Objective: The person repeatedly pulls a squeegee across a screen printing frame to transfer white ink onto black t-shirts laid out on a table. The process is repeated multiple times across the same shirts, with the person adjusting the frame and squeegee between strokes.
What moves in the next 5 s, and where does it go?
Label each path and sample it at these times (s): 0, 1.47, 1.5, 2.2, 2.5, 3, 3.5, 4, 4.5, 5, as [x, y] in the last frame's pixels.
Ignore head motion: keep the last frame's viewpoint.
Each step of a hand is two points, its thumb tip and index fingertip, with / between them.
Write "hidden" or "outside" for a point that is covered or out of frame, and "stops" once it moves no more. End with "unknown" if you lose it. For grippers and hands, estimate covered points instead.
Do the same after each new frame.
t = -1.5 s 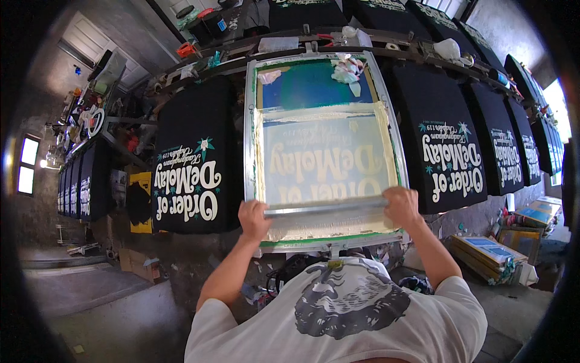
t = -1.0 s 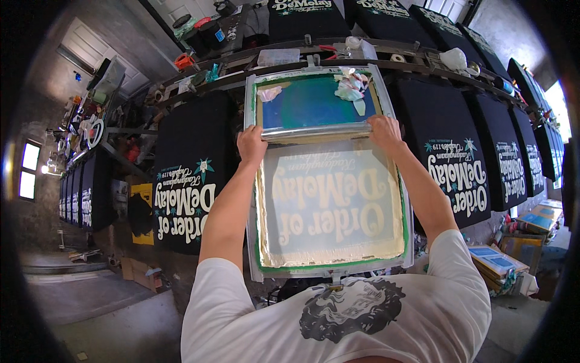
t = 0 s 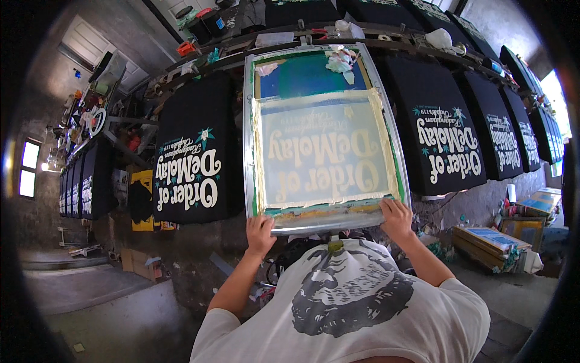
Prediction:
aluminum screen printing frame: [321, 132] [319, 138] [321, 138] [326, 129] [369, 117] [430, 127] [430, 134] [433, 131] [429, 132] [442, 134]
long metal-handled squeegee: [326, 222] [328, 229] [328, 229] [336, 230] [377, 218] [437, 211] [439, 214] [444, 210] [440, 210] [451, 206]
left hand: [270, 227]/[271, 221] [247, 202]/[248, 210] [247, 203]/[248, 211] [246, 201]/[250, 210] [288, 183]/[294, 193] [374, 186]/[376, 202] [380, 192]/[381, 205] [390, 185]/[387, 202] [386, 186]/[378, 200] [403, 195]/[394, 187]
right hand: [384, 218]/[382, 206] [406, 191]/[405, 187] [406, 191]/[405, 188] [415, 188]/[414, 183] [451, 177]/[448, 173] [485, 177]/[482, 175] [484, 181]/[481, 178] [486, 177]/[483, 176] [483, 176]/[479, 176] [490, 177]/[491, 170]

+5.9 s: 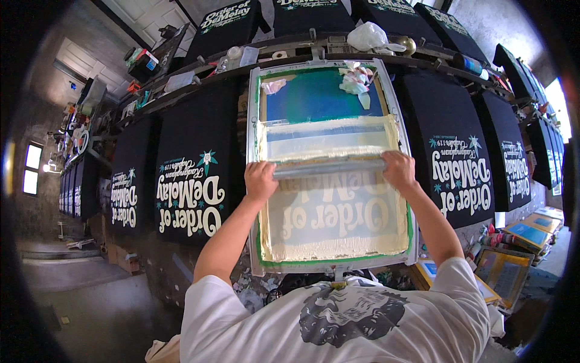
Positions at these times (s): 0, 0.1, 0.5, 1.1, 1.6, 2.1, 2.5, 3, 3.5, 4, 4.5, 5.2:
long metal-handled squeegee: [329, 168] [328, 149] [325, 124] [335, 241] [326, 141] [327, 150] [333, 248] [322, 130] [329, 173] [333, 255] stops
left hand: [271, 174]/[275, 167] [270, 155]/[273, 150] [267, 129]/[267, 128] [274, 245]/[274, 245] [262, 149]/[262, 148] [269, 157]/[269, 155] [274, 252]/[273, 251] [263, 139]/[264, 136] [268, 175]/[268, 175] [274, 257]/[275, 256] [268, 260]/[274, 257] [251, 223]/[252, 234]
right hand: [384, 168]/[384, 157] [382, 149]/[381, 138] [385, 123]/[380, 117] [393, 239]/[392, 233] [389, 142]/[383, 135] [387, 151]/[386, 147] [393, 244]/[391, 238] [382, 130]/[377, 123] [390, 174]/[385, 164] [390, 255]/[389, 245] [398, 253]/[396, 244] [416, 222]/[415, 216]

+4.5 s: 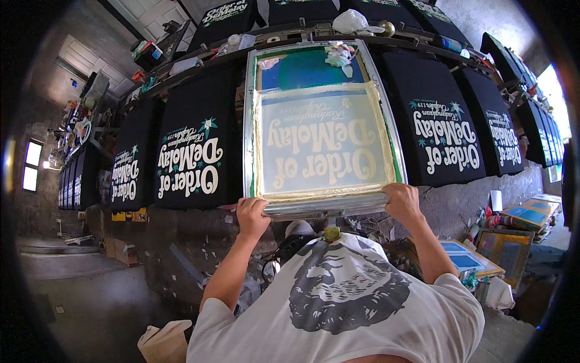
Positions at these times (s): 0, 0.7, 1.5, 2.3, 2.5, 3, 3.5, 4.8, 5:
aluminum screen printing frame: [319, 126] [320, 127] [317, 129] [356, 111] [378, 106] [426, 120] [429, 128] [423, 123] [426, 123]
long metal-handled squeegee: [326, 204] [328, 214] [324, 224] [354, 214] [385, 205] [438, 208] [441, 212] [437, 202] [438, 201]
left hand: [261, 210]/[266, 204] [246, 184]/[247, 197] [238, 185]/[240, 203] [264, 162]/[268, 177] [294, 157]/[299, 171] [373, 177]/[373, 192] [379, 186]/[376, 193] [381, 171]/[374, 187] [388, 167]/[378, 181]
right hand: [389, 201]/[385, 192] [405, 179]/[404, 175] [410, 179]/[407, 178] [442, 180]/[441, 176] [458, 169]/[456, 165] [486, 173]/[483, 170] [487, 177]/[484, 174] [482, 168]/[478, 168] [482, 168]/[480, 169]

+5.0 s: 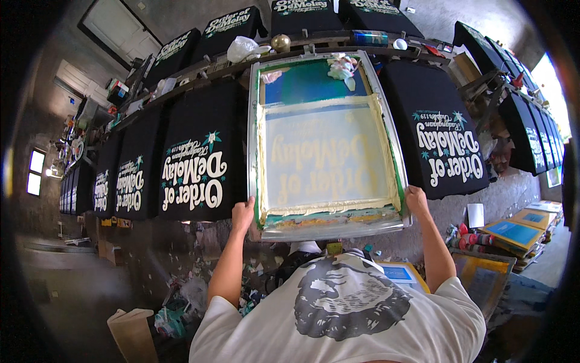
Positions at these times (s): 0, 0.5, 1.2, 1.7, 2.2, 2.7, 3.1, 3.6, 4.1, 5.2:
long metal-handled squeegee: [330, 231] [332, 231] [318, 128] [316, 114] [327, 213] [316, 114] [318, 122] [329, 219] [316, 109] [328, 224]
left hand: [252, 196]/[250, 209] [274, 238]/[279, 226] [267, 134]/[270, 129] [265, 121]/[265, 120] [270, 214]/[271, 212] [261, 120]/[262, 118] [266, 129]/[267, 126] [268, 220]/[271, 218] [265, 116]/[265, 114] [272, 228]/[273, 224]
right hand: [407, 189]/[405, 189] [388, 230]/[385, 213] [367, 125]/[365, 117] [368, 110]/[365, 106] [385, 204]/[381, 197] [370, 112]/[368, 110] [370, 118]/[369, 115] [386, 209]/[382, 202] [368, 107]/[365, 104] [384, 217]/[382, 207]

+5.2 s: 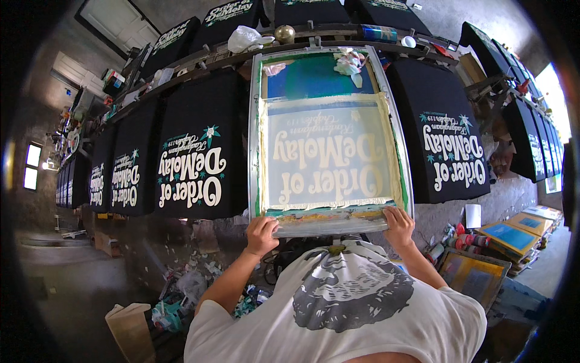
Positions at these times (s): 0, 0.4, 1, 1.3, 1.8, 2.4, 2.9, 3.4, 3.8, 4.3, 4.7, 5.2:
aluminum screen printing frame: [326, 136] [326, 136] [326, 136] [326, 141] [325, 142] [370, 133] [434, 137] [439, 146] [436, 140] [434, 139] [430, 139] [429, 138]
long metal-handled squeegee: [331, 226] [331, 219] [332, 232] [332, 232] [333, 235] [370, 235] [443, 226] [448, 226] [447, 216] [445, 216] [444, 216] [458, 214]
left hand: [273, 228]/[275, 225] [268, 223]/[271, 219] [246, 209]/[247, 208] [249, 197]/[251, 208] [245, 199]/[248, 215] [279, 185]/[283, 201] [377, 192]/[379, 210] [390, 201]/[390, 214] [391, 190]/[391, 203] [394, 188]/[391, 203] [391, 189]/[385, 203] [428, 227]/[435, 211]
right hand: [388, 222]/[386, 212] [396, 216]/[392, 208] [413, 205]/[415, 194] [410, 195]/[410, 192] [416, 195]/[415, 195] [451, 202]/[448, 199] [492, 191]/[490, 189] [493, 193]/[490, 193] [492, 187]/[489, 185] [489, 186]/[486, 186] [487, 184]/[485, 182] [491, 212]/[490, 199]

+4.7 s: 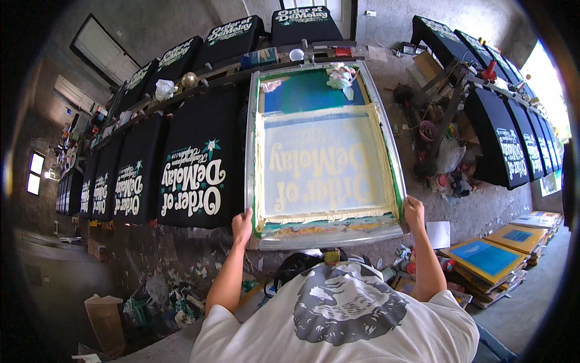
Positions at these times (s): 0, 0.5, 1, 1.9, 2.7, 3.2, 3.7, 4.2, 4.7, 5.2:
long metal-handled squeegee: [329, 239] [328, 239] [322, 178] [320, 138] [318, 126] [311, 129] [321, 184] [319, 116] [326, 195] [326, 212]
left hand: [249, 207]/[251, 220] [264, 247]/[268, 231] [265, 182]/[269, 176] [265, 144]/[267, 140] [261, 133]/[264, 129] [260, 146]/[261, 143] [270, 217]/[272, 209] [267, 121]/[270, 117] [266, 201]/[268, 196] [264, 217]/[268, 213]
right hand: [406, 200]/[405, 198] [389, 239]/[384, 222] [378, 174]/[375, 165] [374, 135]/[372, 131] [375, 127]/[370, 120] [363, 115]/[357, 112] [371, 146]/[364, 145] [371, 115]/[367, 110] [384, 189]/[381, 182] [388, 215]/[383, 204]

